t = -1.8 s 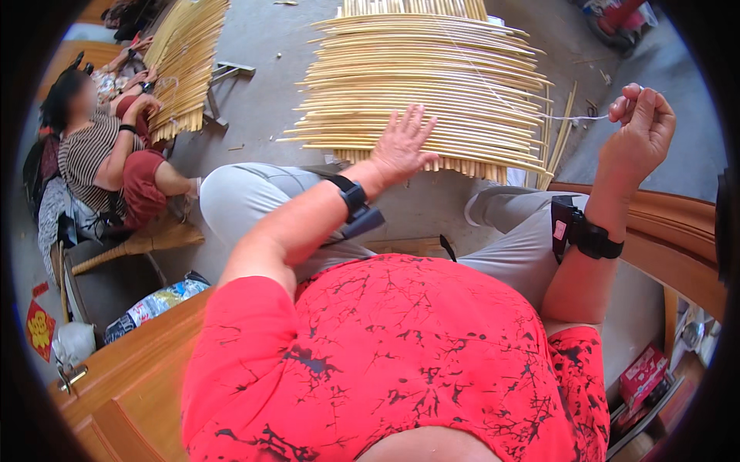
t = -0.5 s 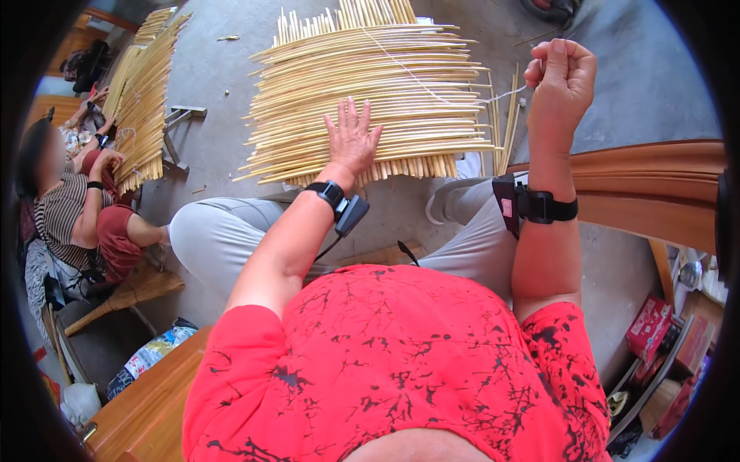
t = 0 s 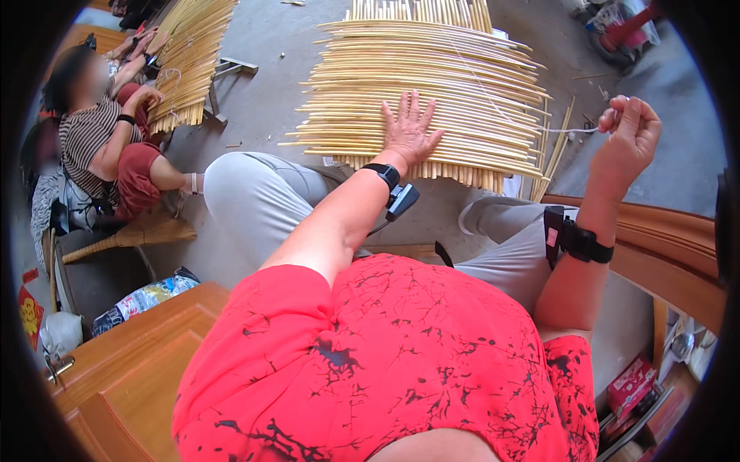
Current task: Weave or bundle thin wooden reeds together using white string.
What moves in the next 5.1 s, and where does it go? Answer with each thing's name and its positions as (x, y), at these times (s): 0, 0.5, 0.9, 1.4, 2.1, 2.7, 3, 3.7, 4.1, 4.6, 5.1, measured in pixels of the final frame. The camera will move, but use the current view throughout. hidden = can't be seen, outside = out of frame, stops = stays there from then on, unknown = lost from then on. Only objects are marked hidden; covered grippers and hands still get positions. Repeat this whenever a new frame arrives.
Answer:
white string: (509, 119) (501, 115) (495, 112) (504, 103) (526, 84) (497, 68) (489, 65) (532, 83) (524, 69) (531, 72) (523, 73)

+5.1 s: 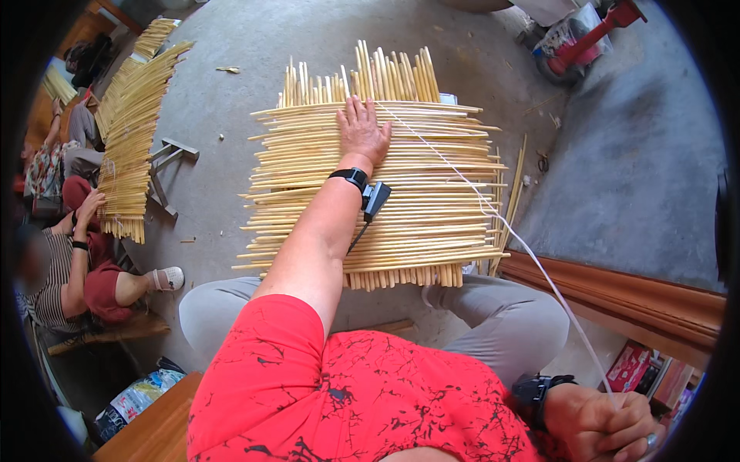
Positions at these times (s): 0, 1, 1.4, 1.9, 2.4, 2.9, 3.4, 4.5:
white string: (497, 216) (453, 221) (467, 209) (463, 199) (448, 223) (436, 290) (432, 295) (431, 269)

